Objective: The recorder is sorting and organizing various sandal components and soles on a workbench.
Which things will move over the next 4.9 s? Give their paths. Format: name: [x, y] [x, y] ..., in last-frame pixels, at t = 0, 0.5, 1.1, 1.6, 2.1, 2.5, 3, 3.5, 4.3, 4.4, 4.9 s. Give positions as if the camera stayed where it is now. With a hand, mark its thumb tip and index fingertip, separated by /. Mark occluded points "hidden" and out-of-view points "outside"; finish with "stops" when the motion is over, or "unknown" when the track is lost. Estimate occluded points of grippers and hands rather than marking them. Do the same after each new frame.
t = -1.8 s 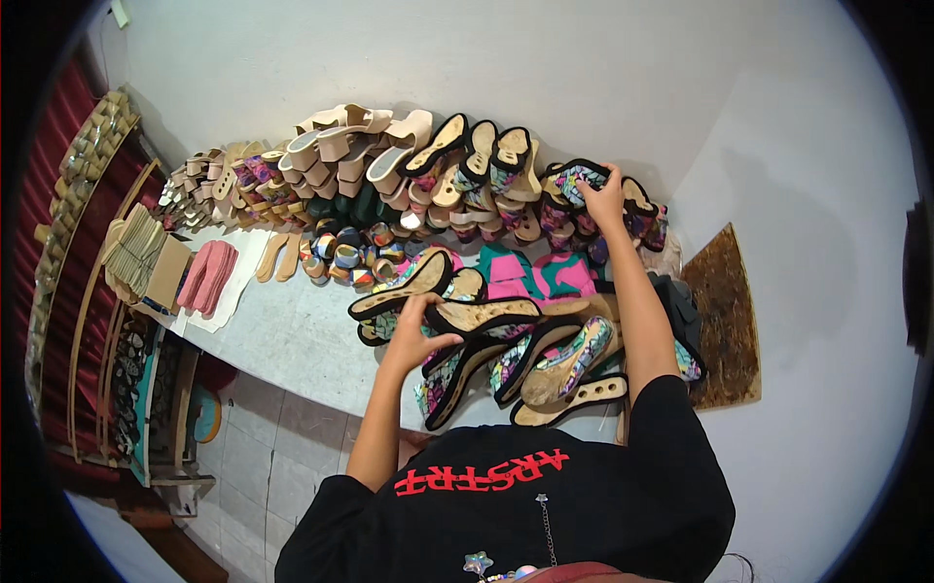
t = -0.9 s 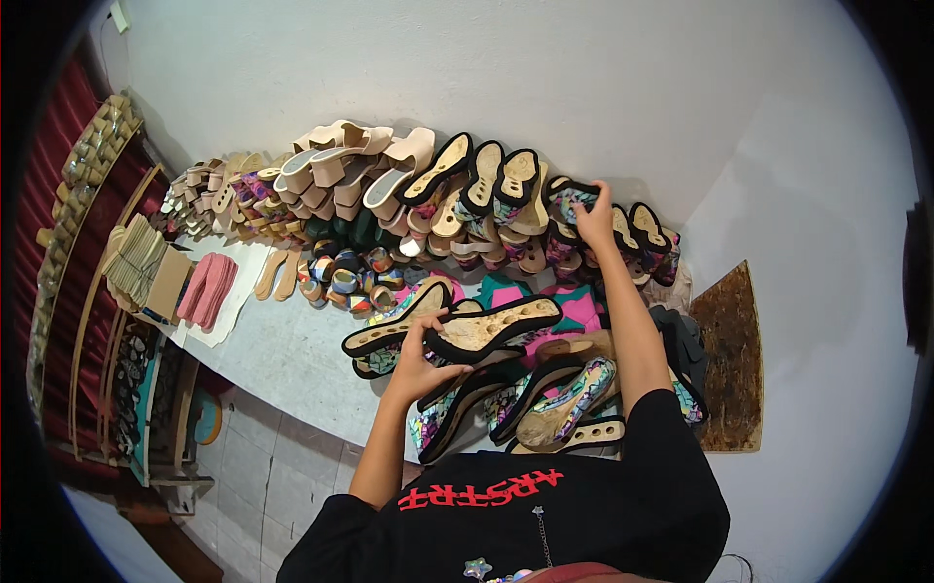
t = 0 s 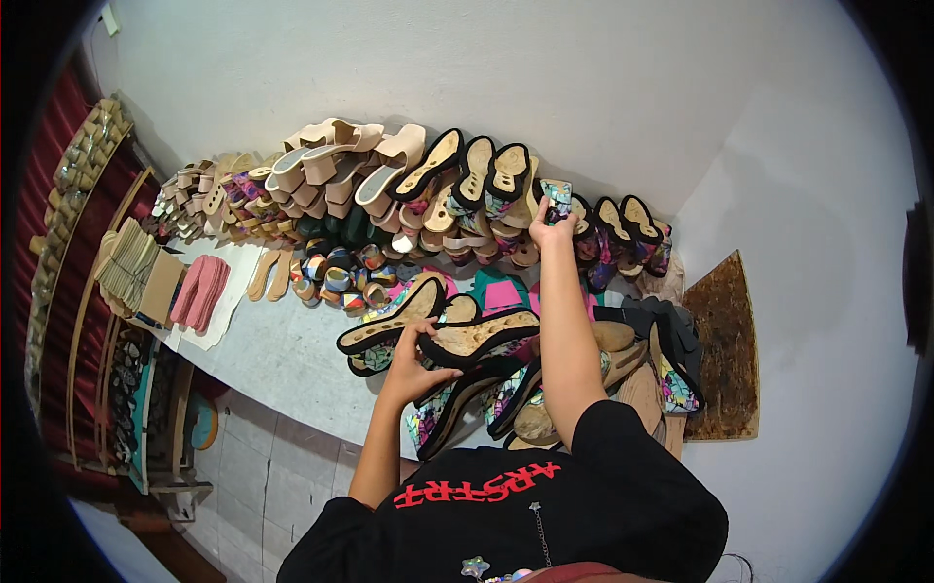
floral wedge sole with black edging: [555, 200] [556, 208] [572, 192] [563, 209] stops
floral wedge sole with black edging: [479, 337] [470, 338] [474, 335] [477, 334] [476, 306] [494, 280] [593, 267] [623, 274] [592, 189] [595, 189] [582, 193]
left hand: [458, 373]/[432, 337] [453, 376]/[425, 340] [455, 375]/[427, 340] [458, 373]/[428, 340] [463, 357]/[422, 328] [486, 337]/[442, 321] [574, 356]/[557, 324] [581, 300]/[578, 271] [554, 215]/[556, 211] [555, 214]/[555, 200] [560, 212]/[560, 188]
right hand: [584, 213]/[558, 201] [587, 211]/[595, 221] [580, 200]/[574, 186] [568, 206]/[577, 177] [549, 205]/[568, 181] [570, 241]/[583, 232] [581, 311]/[604, 281] [654, 233]/[668, 199] [579, 208]/[596, 198] stops

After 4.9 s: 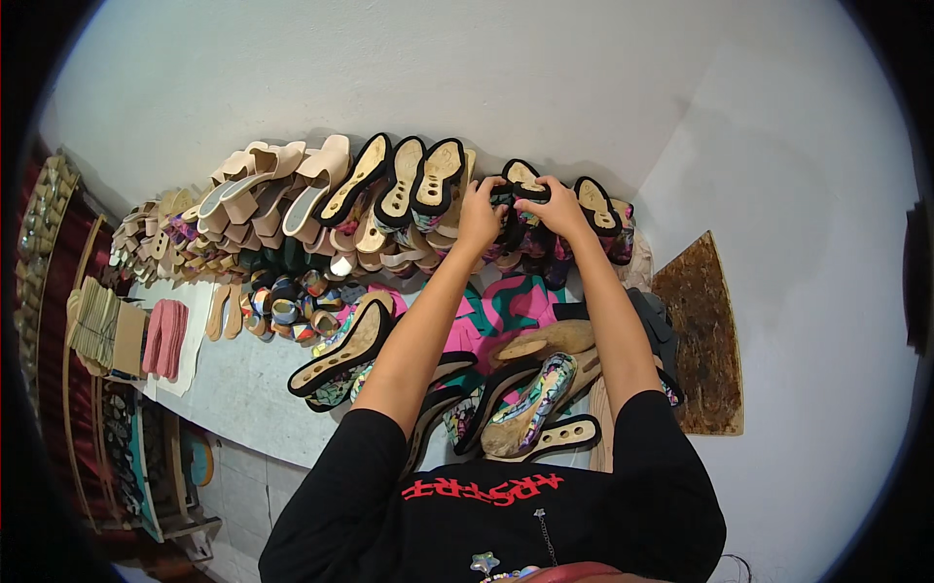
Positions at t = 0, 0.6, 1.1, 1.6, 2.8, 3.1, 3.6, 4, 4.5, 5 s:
floral wedge sole without edging: [530, 405] [530, 405] [530, 405] [530, 405] [612, 333] [624, 238] [594, 192] [599, 236] [584, 198] [569, 188]
left hand: [502, 209]/[499, 183] [500, 237]/[494, 211] [495, 291]/[492, 274] [470, 389]/[466, 375] [573, 375]/[574, 318] [576, 277]/[564, 252] [581, 210]/[565, 189] [527, 219]/[571, 208] [587, 234]/[592, 226] [543, 209]/[543, 188]
right hand: [516, 207]/[542, 183] [523, 214]/[545, 192] [529, 213]/[561, 186] [542, 307]/[557, 279] [632, 334]/[647, 309] [631, 268]/[655, 265] [600, 239]/[628, 220] [638, 232]/[639, 198] [611, 216]/[612, 220] [599, 197]/[597, 211]

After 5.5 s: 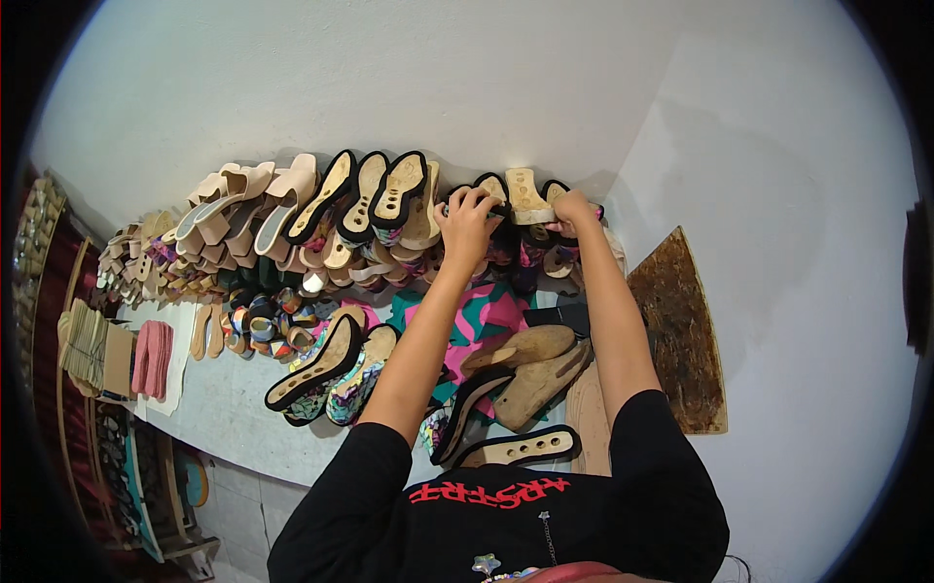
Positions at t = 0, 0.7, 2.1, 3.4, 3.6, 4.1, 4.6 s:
floral wedge sole without edging: [530, 197] [566, 184] [532, 204] [553, 200] [552, 200] [558, 210] [558, 210]
floral wedge sole with black edging: [608, 365] [608, 365] [608, 365] [608, 365] [608, 365] [608, 365] [586, 330]
left hand: [494, 222]/[495, 205] [533, 226]/[512, 182] [496, 224]/[493, 199] [487, 254]/[478, 230] [486, 325]/[478, 307] [490, 403]/[484, 358] [506, 355]/[507, 345]
right hand: [552, 202]/[552, 210] [604, 138]/[604, 120] [526, 206]/[544, 193] [549, 201]/[564, 182] [547, 205]/[568, 179] [591, 299]/[619, 279] [597, 357]/[583, 340]

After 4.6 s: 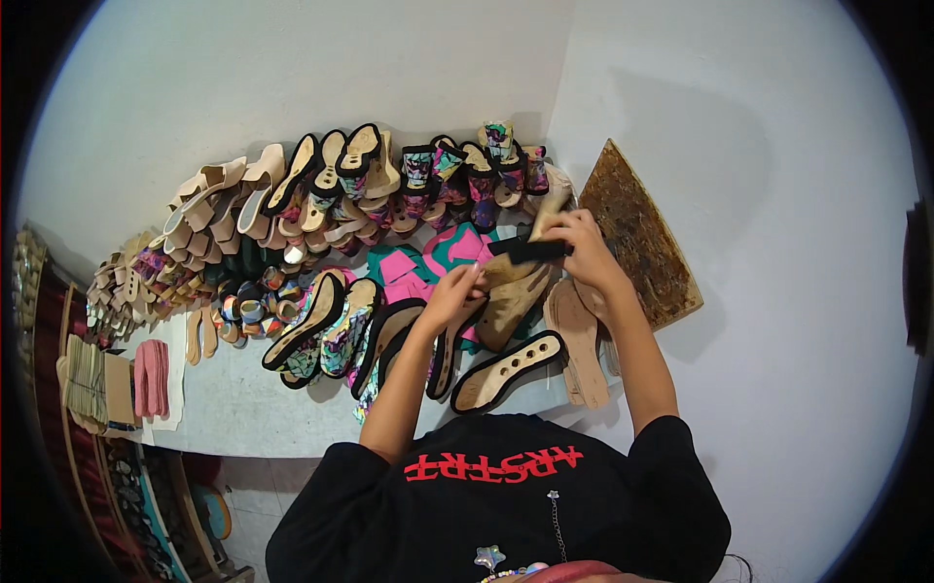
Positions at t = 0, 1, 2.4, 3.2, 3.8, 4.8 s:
floral wedge sole without edging: [498, 141] hidden [504, 133] [515, 124] [558, 149] [555, 159]
floral wedge sole with black edging: [543, 233] [466, 125] [477, 143] stops
left hand: [476, 271]/[478, 269] [448, 165]/[447, 150] [479, 169]/[475, 151] [508, 188]/[514, 157] unknown
right hand: [559, 257]/[542, 241] [487, 155]/[481, 135] [509, 145]/[521, 121] [523, 134]/[541, 112] [571, 171]/[554, 164] [517, 267]/[520, 258]

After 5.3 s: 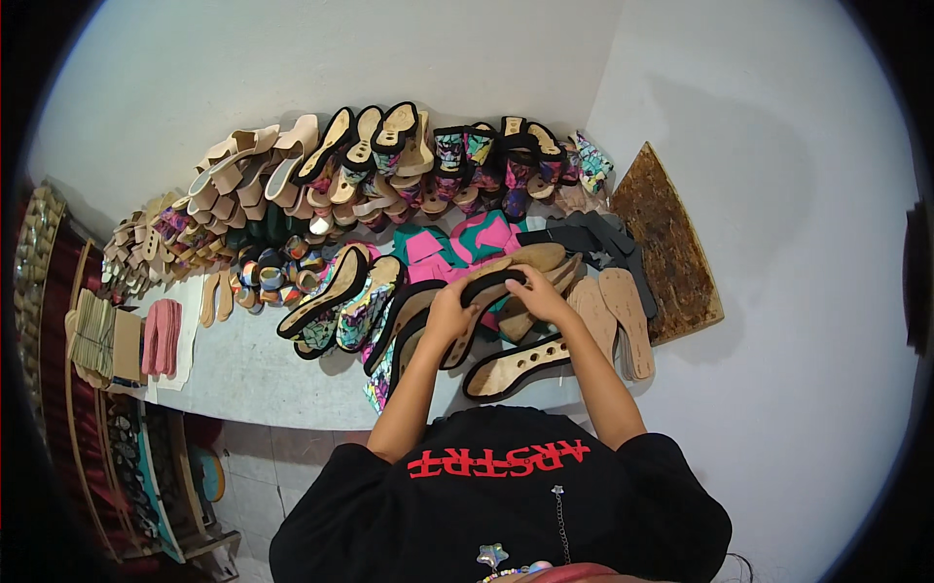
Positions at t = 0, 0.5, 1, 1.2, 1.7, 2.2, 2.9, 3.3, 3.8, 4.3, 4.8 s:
floral wedge sole with black edging: [515, 140] [515, 140] [515, 140] [515, 140] [515, 140] [515, 140] [515, 140] [515, 140] [515, 140] [515, 134] [517, 103]
floral wedge sole with black edging: [476, 310] [534, 244] [550, 177] [590, 181] [563, 145] [554, 143] [550, 128] [547, 125] [541, 121] [549, 125] [549, 125]
left hand: [477, 309]/[471, 285] [518, 240]/[516, 216] [520, 177]/[499, 168] [513, 181]/[509, 177] [548, 184]/[548, 183] [505, 160]/[510, 166] [490, 168]/[481, 133] [492, 175]/[486, 132] [491, 178]/[482, 135] [486, 184]/[473, 148] [495, 182]/[492, 144]
right hand: [506, 286]/[511, 271] [573, 259]/[560, 234] [582, 228]/[613, 201] [645, 191]/[650, 175] [591, 130]/[605, 124] [595, 148]/[606, 108] [535, 131]/[560, 114] [533, 132]/[556, 109] [529, 132]/[547, 105] [517, 155]/[521, 131] [529, 107]/[540, 94]

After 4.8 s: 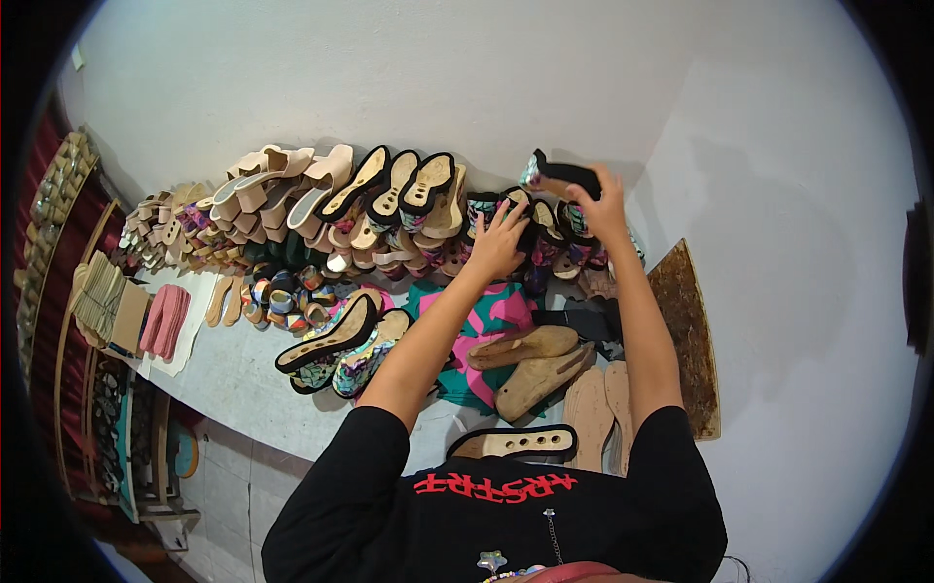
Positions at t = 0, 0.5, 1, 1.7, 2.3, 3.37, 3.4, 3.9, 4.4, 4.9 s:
floral wedge sole with black edging: [559, 178] [560, 175] [559, 193] [551, 212] [545, 203] stops
floral wedge sole with black edging: [512, 445] [512, 445] [512, 445] [512, 445] [512, 445] [512, 445] [512, 445] [509, 444] [513, 410] [533, 355]
left hand: [521, 257]/[526, 217] [559, 225]/[544, 189] [530, 215]/[527, 196] [516, 222]/[521, 205] [492, 268]/[488, 243] [517, 407]/[508, 378] [516, 407]/[506, 377] [444, 382]/[444, 359] [455, 372]/[460, 361] [530, 326]/[519, 313]
right hand: [570, 188]/[584, 174] [608, 170]/[608, 153] [573, 178]/[582, 173] [537, 201]/[551, 189] [534, 205]/[548, 175] [547, 347]/[561, 316] [550, 347]/[563, 318] [522, 418]/[530, 400] [537, 422]/[534, 407] [539, 403]/[566, 361]

